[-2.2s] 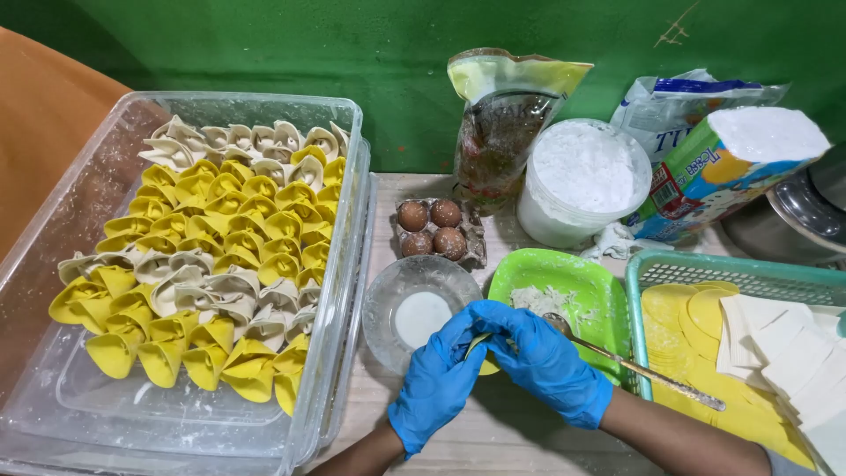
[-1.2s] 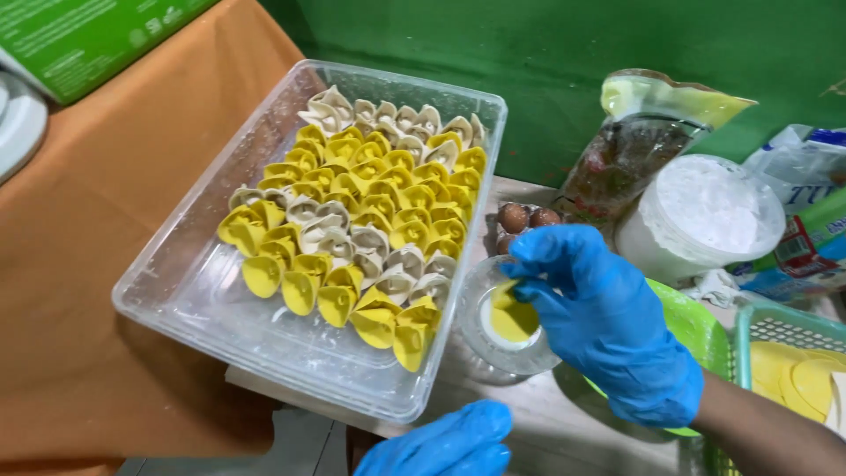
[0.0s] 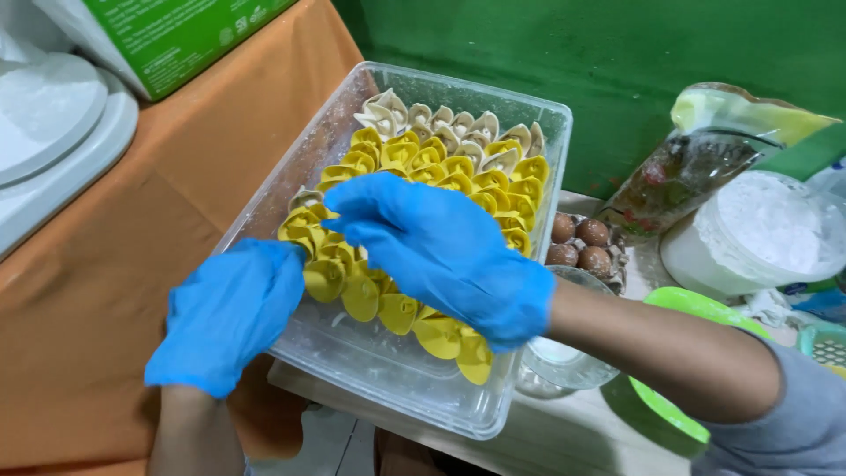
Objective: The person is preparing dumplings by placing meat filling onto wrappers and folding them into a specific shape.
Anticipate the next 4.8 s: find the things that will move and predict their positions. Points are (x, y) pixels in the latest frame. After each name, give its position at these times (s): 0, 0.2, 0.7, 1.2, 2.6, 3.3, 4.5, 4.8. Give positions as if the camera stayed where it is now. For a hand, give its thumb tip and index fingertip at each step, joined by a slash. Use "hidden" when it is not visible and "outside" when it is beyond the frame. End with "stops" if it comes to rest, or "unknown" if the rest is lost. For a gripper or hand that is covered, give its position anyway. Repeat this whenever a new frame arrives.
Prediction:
folded yellow dumpling: (355, 267) (304, 253) hidden hidden hidden hidden hidden hidden
round yellow wrapper: hidden hidden hidden hidden (840, 403) (644, 374) (653, 384) (653, 380)
long metal spoon: (789, 443) (789, 443) (789, 443) (789, 443) (789, 443) outside (811, 410) (792, 391)
left hand: (254, 284)/(263, 292) (473, 385)/(447, 403) (659, 457)/(678, 441) (623, 459)/(640, 436) outside/(655, 463) (640, 363)/(639, 348) (651, 376)/(650, 351) (643, 369)/(650, 347)
right hand: (354, 232)/(327, 203) (596, 331)/(573, 270) (777, 390)/(740, 375) outside outside/(827, 410) (749, 458)/(723, 430) (722, 374)/(754, 399) (741, 379)/(746, 408)

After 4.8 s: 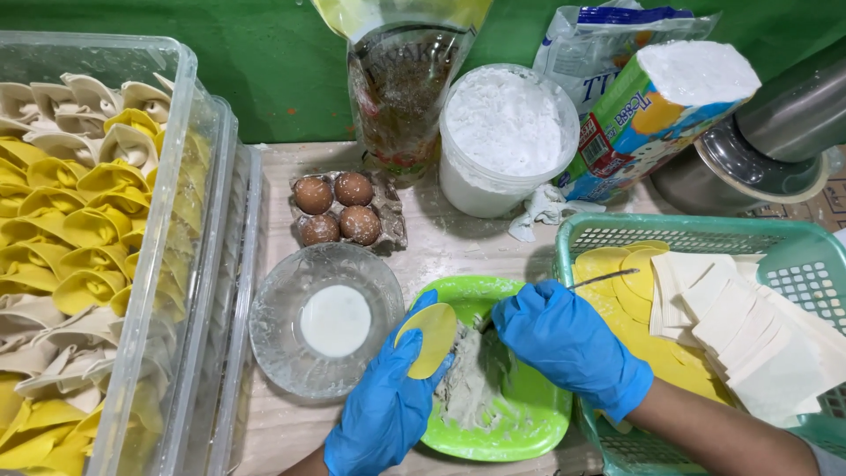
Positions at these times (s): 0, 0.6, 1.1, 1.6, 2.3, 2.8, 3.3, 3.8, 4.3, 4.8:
long metal spoon: (562, 292) (558, 285) (548, 298) (543, 308) (558, 290) (550, 323) (558, 314) (577, 311) (565, 343) (569, 348)
left hand: (408, 336)/(428, 299) (412, 341)/(431, 304) (412, 341)/(429, 304) (414, 343)/(430, 306) (408, 340)/(425, 300) (392, 340)/(405, 300) stops
right hand: (516, 300)/(527, 326) (517, 313)/(509, 313) (505, 311)/(535, 329) (524, 318)/(540, 344) (514, 306)/(519, 320) (502, 332)/(490, 318) (503, 315)/(533, 333) (525, 304)/(562, 331) (499, 324)/(533, 358) (506, 328)/(536, 358)

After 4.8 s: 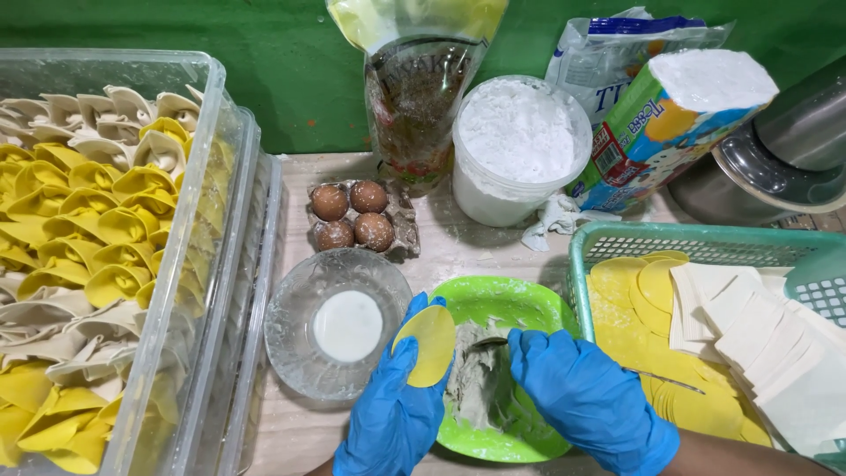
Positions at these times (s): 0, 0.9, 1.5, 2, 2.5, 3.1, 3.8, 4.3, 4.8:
round yellow wrapper: (426, 345) (425, 347) (424, 348) (424, 349) (426, 343) (456, 359) (450, 368) (440, 380) (436, 376)
long metal spoon: (586, 361) (581, 368) (578, 371) (573, 374) (573, 361) (564, 353) (558, 342) (555, 386) (554, 367)
green plastic bowl of filling: (502, 369) (502, 369) (499, 385) stops
small dollop of meat filling: hidden hidden hidden hidden (483, 395) (477, 366) (474, 364) (459, 379) (450, 375)
left hand: (404, 346)/(419, 307) (404, 350)/(419, 310) (405, 351)/(417, 308) (405, 351)/(417, 307) (403, 346)/(417, 303) (449, 354)/(466, 328) (479, 386)/(476, 338) (471, 389)/(461, 346) (456, 366)/(459, 348)
right hand: (518, 335)/(550, 366) (516, 350)/(546, 381) (531, 368)/(546, 385) (526, 367)/(547, 390) (531, 374)/(525, 372) (523, 362)/(500, 339) (518, 358)/(494, 337) (518, 398)/(489, 369) (523, 386)/(512, 349)

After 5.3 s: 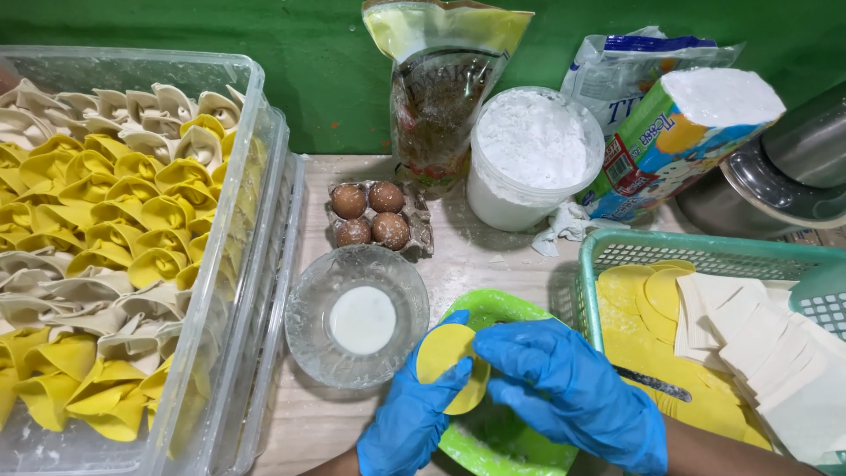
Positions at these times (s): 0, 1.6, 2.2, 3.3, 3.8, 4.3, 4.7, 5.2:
round yellow wrapper: (451, 366) (471, 391) (473, 376) (454, 356) (409, 331) (333, 304) (343, 310) (381, 327)
green plastic bowl of filling: (506, 385) (506, 385) (506, 385) (506, 385) (505, 395) (501, 391) (490, 379) (490, 379)
small dollop of meat filling: hidden hidden (480, 376) (468, 353) (423, 328) (386, 316) (356, 306) (392, 336)
left hand: (467, 362)/(462, 315) (473, 373)/(505, 370) (460, 364)/(482, 347) (450, 348)/(460, 319) (393, 325)/(411, 292) (327, 306)/(327, 270) (322, 304)/(360, 275) (370, 318)/(396, 292)
right hand: (494, 369)/(473, 342) (484, 397)/(460, 376) (475, 364)/(492, 272) (472, 319)/(510, 260) (483, 360)/(468, 306) (408, 291)/(417, 293) (420, 296)/(419, 302) (389, 320)/(378, 327)

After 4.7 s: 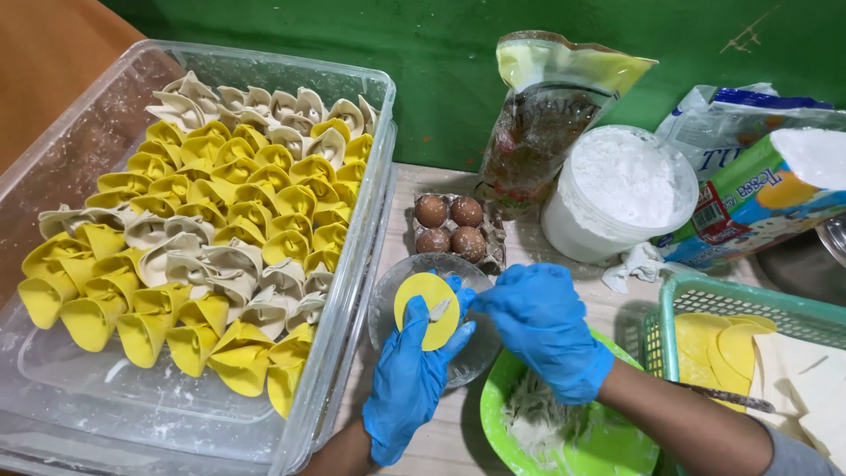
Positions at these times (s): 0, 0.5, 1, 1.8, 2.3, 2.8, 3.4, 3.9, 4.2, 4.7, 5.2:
round yellow wrapper: (427, 311) (458, 333) (456, 331) (438, 317) (420, 311) (426, 312) (419, 309) (420, 311) (429, 315) stops
small dollop of meat filling: (440, 309) (469, 343) (463, 337) (454, 329) (437, 316) (442, 321) (435, 316) (439, 313) (447, 319) (451, 320) (454, 320)
left hand: (413, 302)/(443, 281) (453, 323)/(473, 302) (447, 324)/(475, 308) (423, 312)/(449, 293) (406, 303)/(433, 281) (414, 305)/(435, 288) (404, 305)/(438, 293) (406, 306)/(431, 281) (414, 310)/(434, 287) (416, 312)/(434, 286) (416, 309)/(452, 292)
right hand: (496, 310)/(493, 316) (479, 327)/(462, 332) (464, 355)/(467, 356) (476, 288)/(504, 303) (479, 310)/(488, 305) (500, 290)/(482, 279) (493, 305)/(477, 297) (498, 297)/(475, 283) (477, 305)/(471, 297) (469, 302)/(464, 306) (463, 341)/(443, 342)

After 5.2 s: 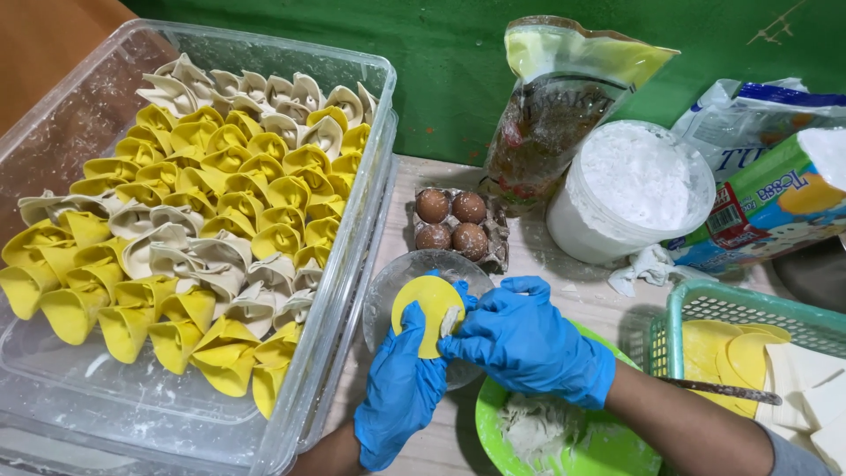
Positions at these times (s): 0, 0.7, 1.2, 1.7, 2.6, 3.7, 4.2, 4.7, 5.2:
round yellow wrapper: (428, 316) (431, 317) (425, 313) (418, 311) (428, 315) (449, 322) (452, 328) (444, 319) (453, 322)
left hand: (410, 307)/(449, 291) (414, 310)/(447, 292) (407, 309)/(436, 287) (402, 306)/(434, 281) (408, 309)/(435, 286) (448, 318)/(456, 296) (472, 339)/(475, 304) (449, 322)/(448, 303) (469, 339)/(458, 306)
right hand: (457, 343)/(436, 343) (478, 333)/(454, 332) (480, 316)/(483, 323) (486, 331)/(474, 330) (509, 297)/(459, 295) (471, 317)/(472, 318) (477, 317)/(477, 321) (457, 328)/(459, 310) (467, 318)/(479, 300)

